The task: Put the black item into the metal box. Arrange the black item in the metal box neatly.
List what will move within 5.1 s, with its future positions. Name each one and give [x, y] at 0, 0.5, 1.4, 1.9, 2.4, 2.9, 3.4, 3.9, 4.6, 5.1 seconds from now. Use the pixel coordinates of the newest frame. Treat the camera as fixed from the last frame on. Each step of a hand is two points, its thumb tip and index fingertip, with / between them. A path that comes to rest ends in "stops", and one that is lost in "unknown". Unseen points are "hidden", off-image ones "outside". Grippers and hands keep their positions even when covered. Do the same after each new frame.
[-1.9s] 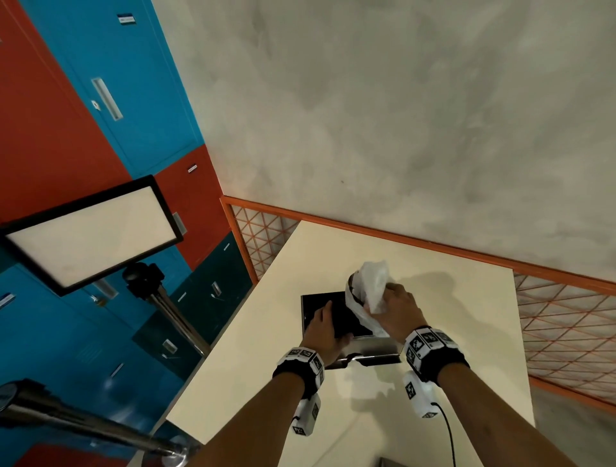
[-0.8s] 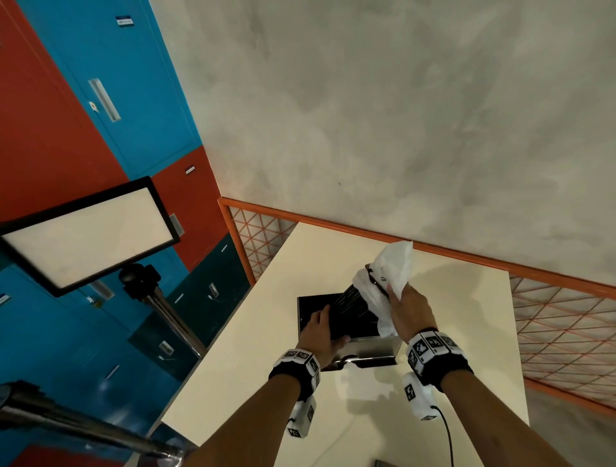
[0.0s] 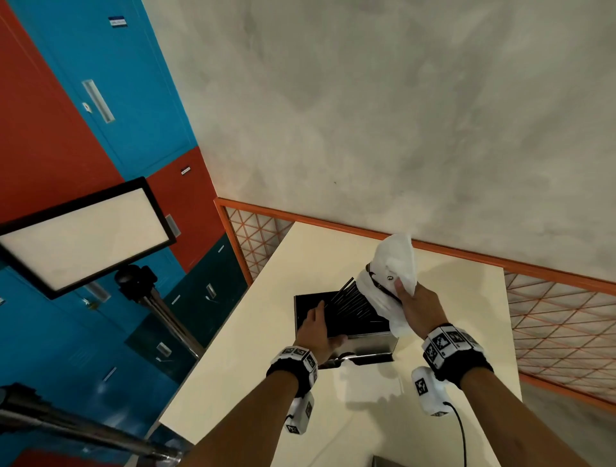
white plastic bag: [391, 275] [411, 258] [364, 331] [325, 330] [269, 369] [251, 381] [252, 392] [255, 394] [233, 393] [233, 393]
bundle of black straws: [353, 306] [361, 308] [366, 308] stops
left hand: [346, 336]/[320, 301] [345, 335]/[321, 302] [330, 316]/[330, 303] [248, 347]/[257, 340] [189, 389]/[194, 381] [183, 397]/[182, 378] [220, 423]/[224, 398] [224, 411]/[227, 397] [323, 340]/[328, 327] [320, 341]/[326, 336]
right hand: [396, 279]/[395, 290] [417, 263]/[414, 273] [387, 289]/[376, 295] [350, 307]/[350, 324] [292, 349]/[297, 359] [270, 373]/[288, 360] [278, 381]/[292, 379] [280, 381]/[294, 394] [401, 330]/[406, 332] [389, 328]/[392, 326]

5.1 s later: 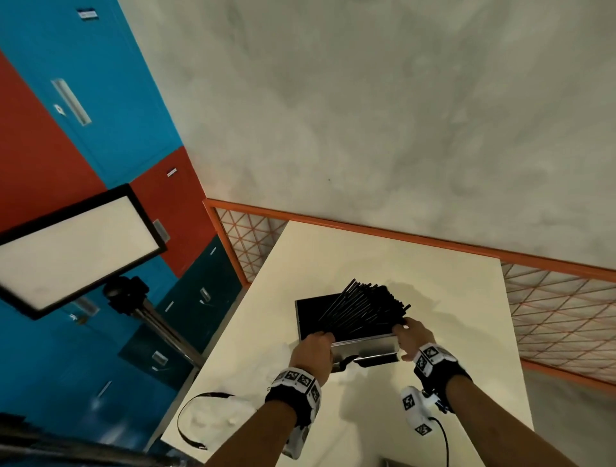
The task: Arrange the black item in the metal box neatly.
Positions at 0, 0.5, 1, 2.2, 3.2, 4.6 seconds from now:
bundle of black straws: [364, 310] [367, 319] [374, 333] [367, 331] stops
metal box: [350, 333] [351, 344] [359, 361] stops
left hand: [326, 347]/[331, 341] [325, 361]/[336, 360] [357, 365]/[343, 356] [373, 367]/[336, 321] [371, 368]/[329, 319] [369, 370]/[344, 318]
right hand: [394, 330]/[396, 327] [402, 338]/[402, 345] [409, 352]/[406, 345] [375, 354]/[380, 343] [372, 377]/[366, 357] [369, 337]/[364, 338]

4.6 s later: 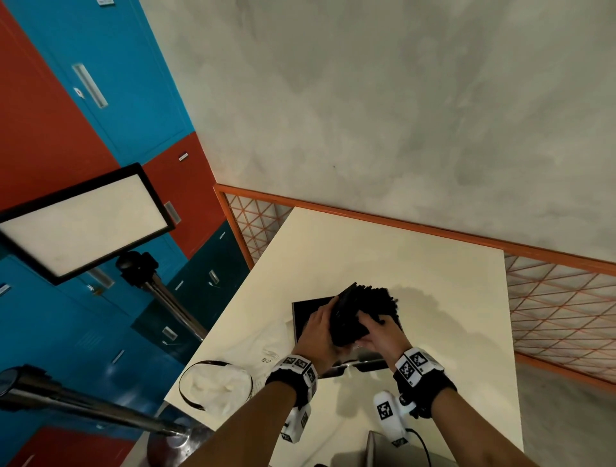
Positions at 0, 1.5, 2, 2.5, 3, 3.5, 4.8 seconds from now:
left hand: [356, 344]/[336, 296] [347, 335]/[362, 298] [348, 336]/[336, 303] [357, 345]/[331, 297] stops
right hand: [357, 313]/[353, 315] [372, 297]/[376, 289] [373, 299]/[376, 283] [377, 323]/[383, 314] [374, 340]/[378, 314] [379, 342]/[375, 314] [358, 347]/[364, 335]

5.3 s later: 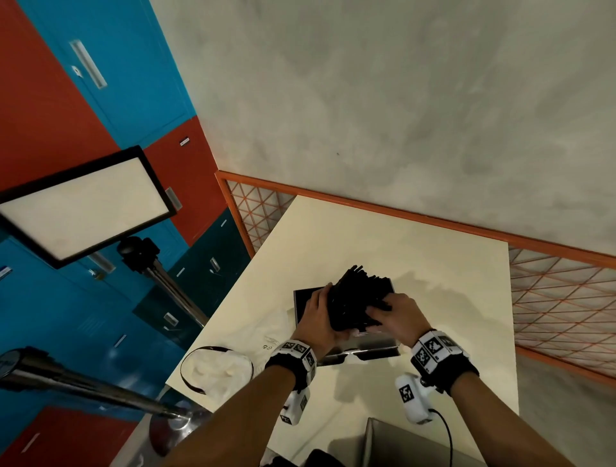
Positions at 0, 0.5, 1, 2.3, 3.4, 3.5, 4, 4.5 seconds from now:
left hand: [356, 330]/[328, 285] [353, 323]/[333, 285] [352, 327]/[335, 286] [351, 331]/[353, 294] [360, 328]/[366, 287] [368, 328]/[362, 289] [377, 332]/[350, 283] [368, 335]/[342, 284]
right hand: [369, 311]/[371, 313] [362, 300]/[357, 295] [354, 327]/[352, 319] [373, 308]/[365, 304] [395, 291]/[390, 281] [397, 290]/[395, 279] [373, 292]/[381, 275] [366, 304]/[374, 284]

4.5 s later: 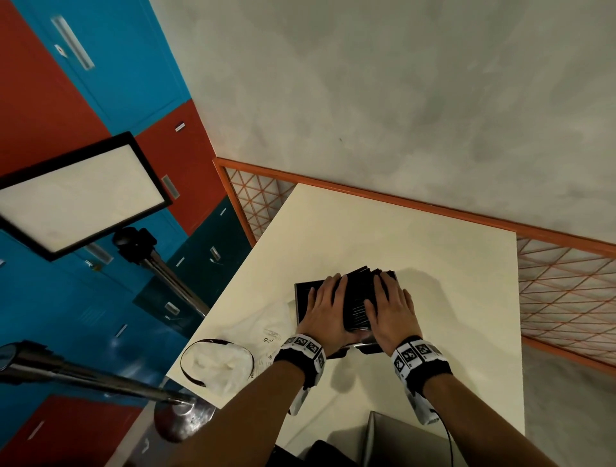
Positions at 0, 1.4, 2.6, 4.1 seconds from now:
left hand: [372, 331]/[344, 277] [366, 336]/[345, 283] [371, 329]/[343, 280] [362, 343]/[347, 305]
right hand: [370, 299]/[378, 278] [355, 273]/[369, 274] [368, 290]/[358, 287] [357, 300]/[364, 306]

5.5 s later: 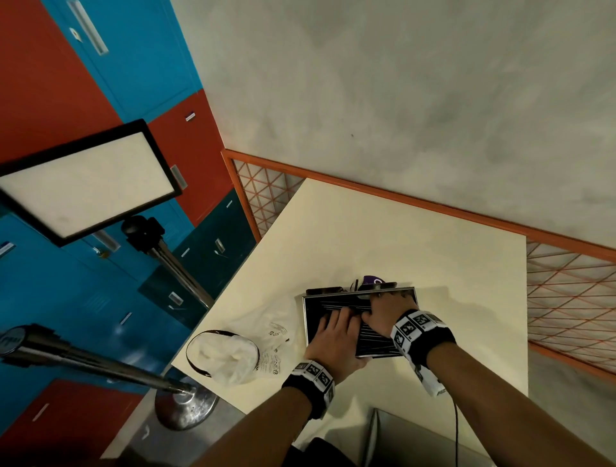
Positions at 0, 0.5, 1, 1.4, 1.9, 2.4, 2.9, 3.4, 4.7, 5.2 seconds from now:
bundle of black straws: [359, 321] [361, 308] [368, 300] [373, 299] [374, 299] [370, 300] [367, 298] stops
left hand: [371, 355]/[359, 321] [380, 338]/[355, 295] [376, 328]/[363, 294] [374, 327]/[362, 297] [359, 318]/[379, 275] [354, 304]/[377, 269] [357, 311]/[357, 275] [364, 316]/[354, 280] [357, 310]/[352, 280] [356, 309]/[352, 279]
right hand: [364, 309]/[372, 293] [377, 299]/[374, 295] [388, 298]/[375, 300] [405, 259]/[395, 273] [397, 266]/[394, 264] [382, 278]/[383, 274] [412, 272]/[410, 279] [384, 322]/[392, 312] [365, 342]/[380, 330] [366, 343]/[376, 326]

